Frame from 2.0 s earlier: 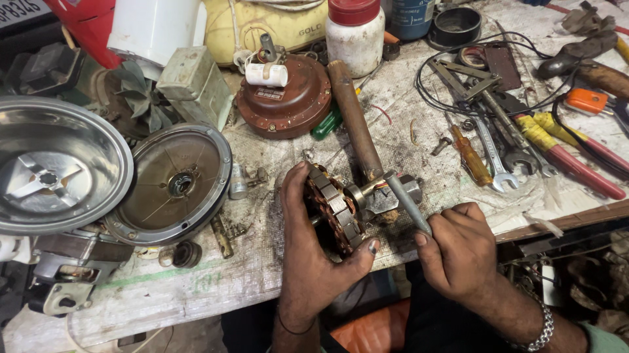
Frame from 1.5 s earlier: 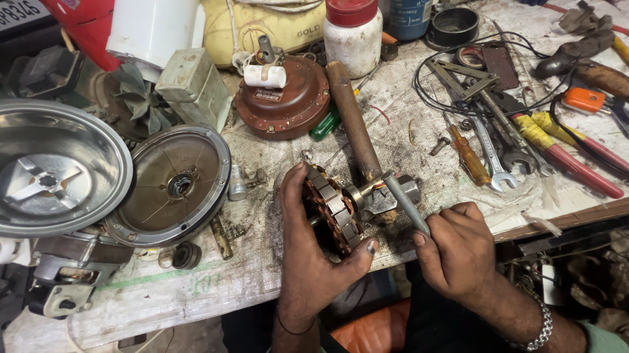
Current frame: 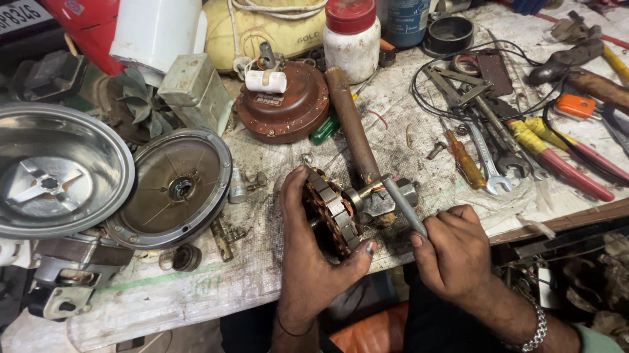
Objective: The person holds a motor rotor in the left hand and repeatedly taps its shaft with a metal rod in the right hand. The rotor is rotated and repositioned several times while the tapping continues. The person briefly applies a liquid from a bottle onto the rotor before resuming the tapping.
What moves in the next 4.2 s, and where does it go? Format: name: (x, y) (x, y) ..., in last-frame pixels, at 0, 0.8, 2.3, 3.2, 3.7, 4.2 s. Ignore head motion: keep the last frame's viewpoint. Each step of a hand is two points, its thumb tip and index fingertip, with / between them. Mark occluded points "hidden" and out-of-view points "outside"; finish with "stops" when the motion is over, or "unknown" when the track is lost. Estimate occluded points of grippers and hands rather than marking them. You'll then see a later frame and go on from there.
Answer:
copper-wound motor rotor with shaft: (331, 211) (336, 211) stops
grey metal rod: (406, 209) (387, 212) (382, 223) (380, 216) (403, 214) (379, 237)
left hand: (372, 243)/(300, 170) (372, 246)/(309, 169) stops
right hand: (415, 232)/(426, 243) (397, 247)/(409, 252) (404, 256)/(411, 260) (403, 263)/(411, 262) (411, 248)/(418, 259) (384, 261)/(395, 246)

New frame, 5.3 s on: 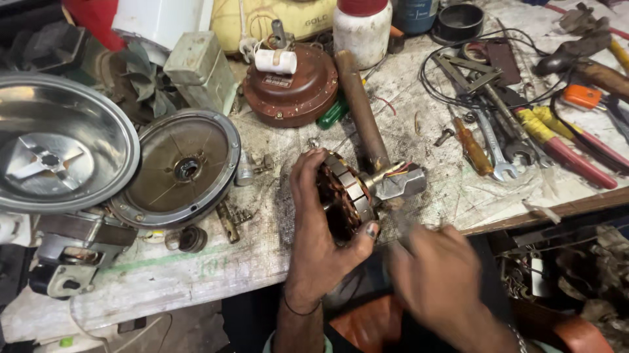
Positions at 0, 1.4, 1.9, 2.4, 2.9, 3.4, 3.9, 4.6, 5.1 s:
grey metal rod: (401, 222) (422, 228) (383, 202) (520, 299) (381, 201) (498, 287) (393, 210) (479, 271) (390, 207)
right hand: (404, 256)/(415, 253) (405, 263)/(414, 253) (403, 251)/(408, 241) (418, 262)/(418, 260) (400, 245)/(405, 234) (413, 268)/(416, 261) (409, 256)/(413, 248) (414, 259)/(418, 253) (407, 247)/(412, 238)

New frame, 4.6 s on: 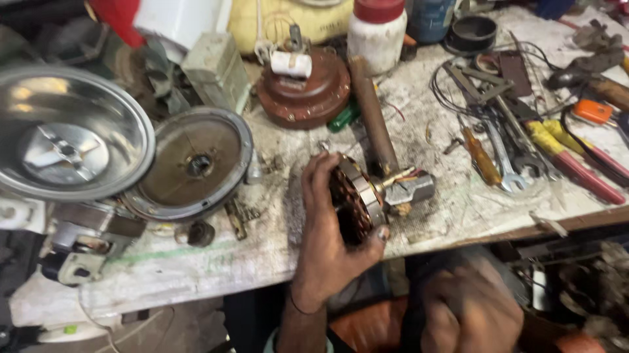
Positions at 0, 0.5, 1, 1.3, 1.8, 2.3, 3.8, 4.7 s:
grey metal rod: (482, 279) (395, 212) (514, 331) (523, 307) (399, 211) (429, 255) (451, 229) (446, 241)
left hand: (384, 234)/(332, 155) (383, 231)/(331, 155) (383, 232)/(332, 153) (379, 235)/(331, 155) (380, 231)/(326, 156) (381, 232)/(330, 158) (375, 235)/(320, 152) (383, 238)/(326, 160)
right hand: (417, 265)/(421, 259) (410, 253)/(416, 244) (421, 280)/(427, 271) (426, 269)/(424, 262) (411, 265)/(421, 253) (418, 263)/(421, 263) (446, 266)/(447, 272) (442, 271)/(437, 270)

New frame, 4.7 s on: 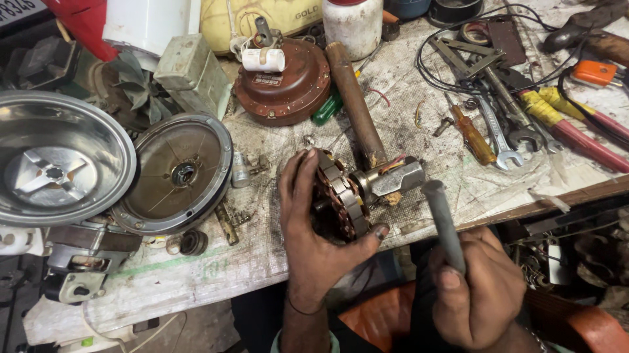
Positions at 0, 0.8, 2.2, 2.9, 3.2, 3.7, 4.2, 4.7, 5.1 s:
copper-wound motor rotor with shaft: (340, 195) (340, 196) (347, 195) (346, 196) (347, 195) stops
grey metal rod: (445, 227) (418, 203) (546, 294) (544, 321) (536, 308) (409, 198) (409, 219) (544, 304) (420, 231)
left hand: (381, 229)/(315, 156) (384, 232)/(312, 155) (383, 224)/(315, 160) (384, 221)/(313, 154) (383, 221)/(314, 155) (387, 218)/(314, 156) (389, 217)/(318, 154) (391, 222)/(320, 153) (394, 220)/(320, 154)
right hand: (441, 259)/(438, 258) (426, 238)/(430, 247) (418, 272)/(434, 273) (414, 245)/(418, 237) (413, 240)/(416, 236) (417, 243)/(419, 240) (409, 248)/(421, 249) (417, 261)/(432, 264) (428, 244)/(432, 249)

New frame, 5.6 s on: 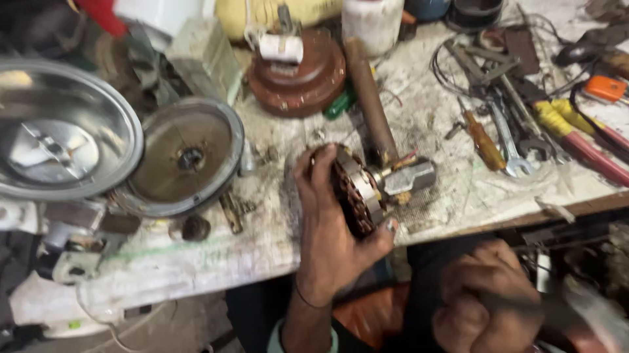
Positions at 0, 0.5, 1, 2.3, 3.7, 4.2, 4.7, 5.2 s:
copper-wound motor rotor with shaft: (357, 189) (352, 191) (353, 191) (356, 189) (342, 190) (343, 189) (343, 191) (351, 190)
grey metal rod: (545, 314) (401, 198) (407, 219) (534, 147) (428, 131) stops
left hand: (392, 226)/(326, 150) (392, 222)/(322, 149) (389, 223)/(323, 149) (390, 224)/(326, 152) (372, 223)/(313, 150) (376, 223)/(315, 149) (363, 215)/(323, 148) (371, 237)/(327, 150)
right hand: (423, 253)/(424, 253) (417, 246)/(423, 246) (418, 246)/(423, 246) (503, 181)/(495, 190) (416, 177)/(415, 157) (417, 180)/(415, 153) stops

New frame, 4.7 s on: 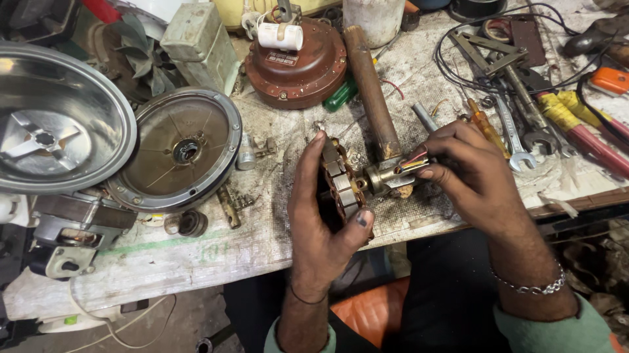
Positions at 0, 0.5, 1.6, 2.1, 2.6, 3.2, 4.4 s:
copper-wound motor rotor with shaft: (343, 185) (350, 184) (348, 180) (349, 181) (354, 181) stops
grey metal rod: (429, 122) (429, 122) (429, 122) (444, 137) (454, 183) (399, 192) (535, 302)
left hand: (363, 209)/(322, 141) (371, 232)/(327, 143) (375, 217)/(322, 135) (378, 220)/(326, 134) (385, 221)/(327, 141) (391, 217)/(329, 141) (394, 214)/(330, 138)
right hand: (419, 173)/(421, 152) (416, 169)/(421, 147) (480, 131)/(492, 145) (452, 156)/(475, 161) (459, 220)/(465, 223) (413, 238)/(430, 236) (422, 248)/(427, 237)

